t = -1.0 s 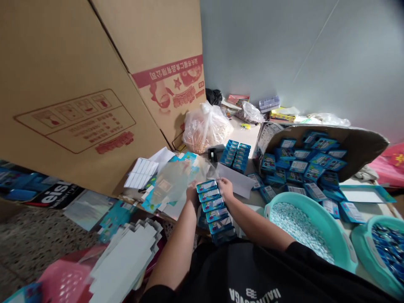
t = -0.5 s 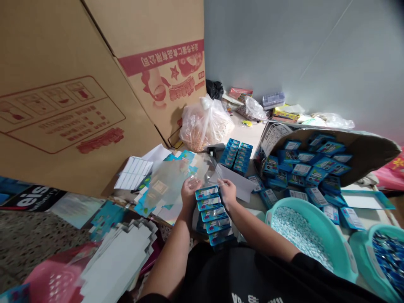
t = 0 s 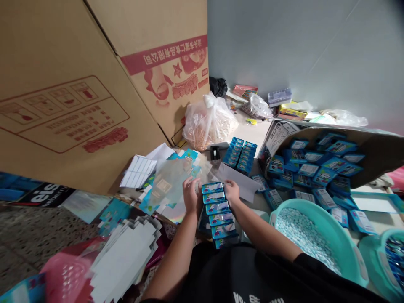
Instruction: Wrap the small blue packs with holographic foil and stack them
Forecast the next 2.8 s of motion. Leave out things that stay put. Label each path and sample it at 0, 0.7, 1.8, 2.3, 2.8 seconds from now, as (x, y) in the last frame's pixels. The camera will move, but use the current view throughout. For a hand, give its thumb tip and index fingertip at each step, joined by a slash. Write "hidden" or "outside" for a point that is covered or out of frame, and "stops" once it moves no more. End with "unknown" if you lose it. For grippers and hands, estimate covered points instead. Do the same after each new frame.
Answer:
left hand: (202, 185)/(199, 179) (204, 186)/(209, 184) (211, 186)/(213, 182) (203, 197)/(200, 186) (206, 203)/(205, 195)
right hand: (224, 185)/(223, 182) (225, 181)/(222, 181) (226, 182)/(221, 184) (228, 190)/(228, 183) (226, 194)/(224, 193)

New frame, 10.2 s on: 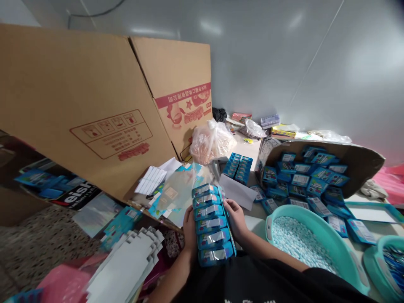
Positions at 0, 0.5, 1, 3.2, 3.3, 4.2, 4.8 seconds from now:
stack of small blue packs: (211, 225) (211, 219) (210, 210) (215, 218) stops
clear plastic wrapping sleeve: (206, 187) (208, 186) (211, 186) (213, 188) stops
right hand: (224, 202)/(223, 203) (220, 201)/(221, 199) (218, 201)/(218, 201) (223, 207)/(224, 215) (223, 207)/(223, 215) (224, 215)/(227, 226) (227, 220)/(225, 230)

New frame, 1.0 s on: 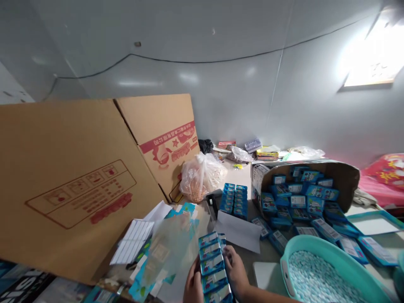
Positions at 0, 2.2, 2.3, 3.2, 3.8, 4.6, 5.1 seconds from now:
stack of small blue packs: (214, 269) (222, 280) (222, 281) (224, 281) (221, 281) (222, 276) (223, 286)
right hand: (221, 252)/(221, 252) (229, 260)/(232, 272) (228, 260)/(231, 272) (232, 272)/(239, 289) (237, 279)/(238, 297) (242, 296)/outside (241, 292)/(229, 273)

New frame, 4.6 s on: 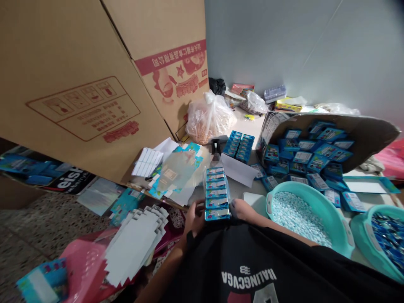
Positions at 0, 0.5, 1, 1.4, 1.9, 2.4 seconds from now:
stack of small blue packs: (217, 194) (217, 200) (217, 200) (216, 193) (215, 190) (214, 185)
left hand: (207, 207)/(207, 203) (207, 212)/(207, 204) (216, 228)/(212, 200) (212, 220)/(209, 208) (214, 214)/(214, 199) (208, 211)/(206, 194)
right hand: (230, 207)/(234, 214) (229, 205)/(223, 194) (224, 229)/(225, 196) (224, 220)/(223, 206) (219, 216)/(219, 197) (223, 213)/(221, 198)

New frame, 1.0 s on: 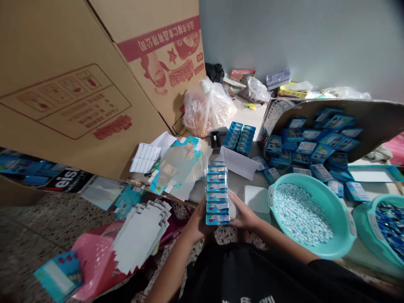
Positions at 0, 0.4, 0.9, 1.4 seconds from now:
stack of small blue packs: (217, 195) (216, 188) (215, 185) (214, 181)
clear plastic wrapping sleeve: (217, 167) (215, 165) (215, 161) (214, 157)
left hand: (217, 223)/(212, 196) (213, 215)/(210, 203) (215, 210)/(214, 195) (209, 206)/(205, 189)
right hand: (225, 224)/(225, 191) (224, 216)/(223, 201) (220, 211)/(219, 192) (224, 208)/(221, 193)

